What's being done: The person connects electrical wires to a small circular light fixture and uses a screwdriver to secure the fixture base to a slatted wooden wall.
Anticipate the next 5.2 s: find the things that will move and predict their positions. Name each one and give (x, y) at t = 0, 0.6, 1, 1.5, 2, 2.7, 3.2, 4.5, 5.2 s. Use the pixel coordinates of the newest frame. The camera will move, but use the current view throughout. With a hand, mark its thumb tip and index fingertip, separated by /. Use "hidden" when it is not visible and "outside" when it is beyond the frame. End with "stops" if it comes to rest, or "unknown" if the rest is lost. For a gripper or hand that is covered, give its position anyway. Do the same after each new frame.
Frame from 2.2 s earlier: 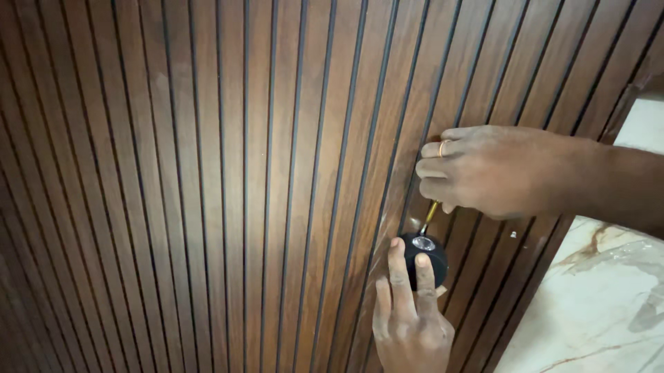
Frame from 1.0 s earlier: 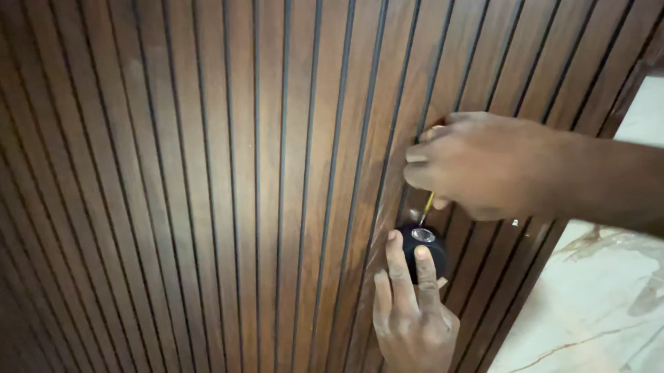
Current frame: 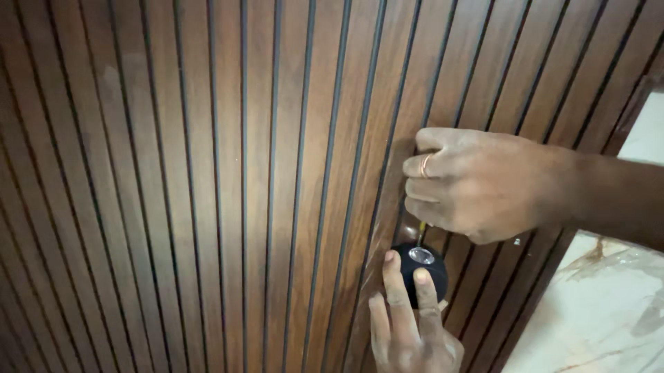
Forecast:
yellow screwdriver: (423, 225) (426, 223) (431, 218) (421, 224) (430, 205) (488, 310) (525, 239) (449, 189) (430, 185)
left hand: (426, 293)/(414, 263) (427, 293)/(415, 259) (424, 290)/(415, 260) (425, 290)/(415, 261) (432, 299)/(415, 261) (393, 292)/(412, 241) (425, 314)/(408, 249) (439, 292)/(384, 254) (441, 291)/(385, 252)
right hand: (435, 219)/(444, 200) (445, 216)/(425, 199) (451, 219)/(447, 203) (432, 207)/(413, 204) (447, 205)/(445, 192) (477, 318)/(487, 294) (535, 254)/(542, 242) (426, 200)/(454, 133) (414, 190)/(417, 140)

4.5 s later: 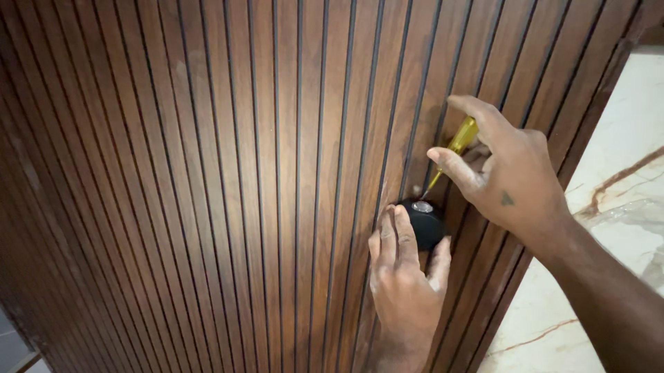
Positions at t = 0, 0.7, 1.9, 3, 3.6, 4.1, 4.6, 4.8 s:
yellow screwdriver: (452, 150) (435, 147) (432, 135) (461, 149) (440, 279) (427, 274) (420, 268) (421, 265)
left hand: (445, 241)/(396, 207) (446, 240)/(397, 205) (446, 239)/(396, 205) (449, 238)/(394, 201) (397, 230)/(426, 207) (409, 230)/(434, 204) (401, 221)/(434, 208) (401, 221)/(432, 209)
right hand: (432, 160)/(457, 101) (421, 151)/(425, 109) (413, 146)/(436, 115) (447, 138)/(468, 126) (437, 287)/(445, 270) (420, 268)/(435, 256) (412, 264)/(430, 258) (412, 261)/(431, 257)

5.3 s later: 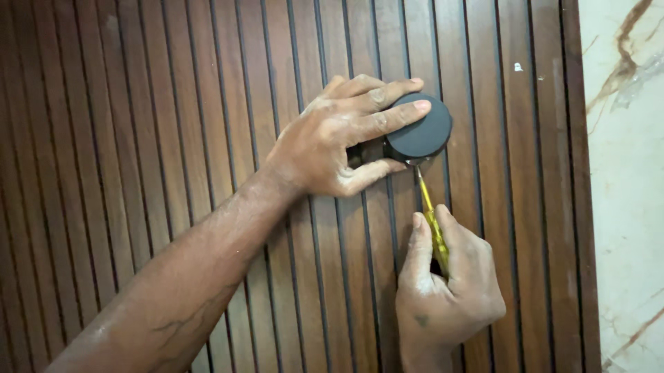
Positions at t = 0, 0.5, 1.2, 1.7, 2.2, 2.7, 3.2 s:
yellow screwdriver: (433, 222) (428, 217) (440, 216) (432, 211) (433, 219) (439, 244) outside
left hand: (400, 171)/(427, 108) (400, 175)/(429, 108) (406, 177)/(436, 120) (405, 179)/(436, 119) (407, 173)/(440, 117) (412, 182)/(435, 108) (410, 165)/(374, 68)
right hand: (421, 216)/(445, 207) (416, 217)/(441, 209) (434, 203)/(435, 216) (419, 204)/(439, 203) (427, 201)/(438, 204) (426, 235)/(439, 234) outside

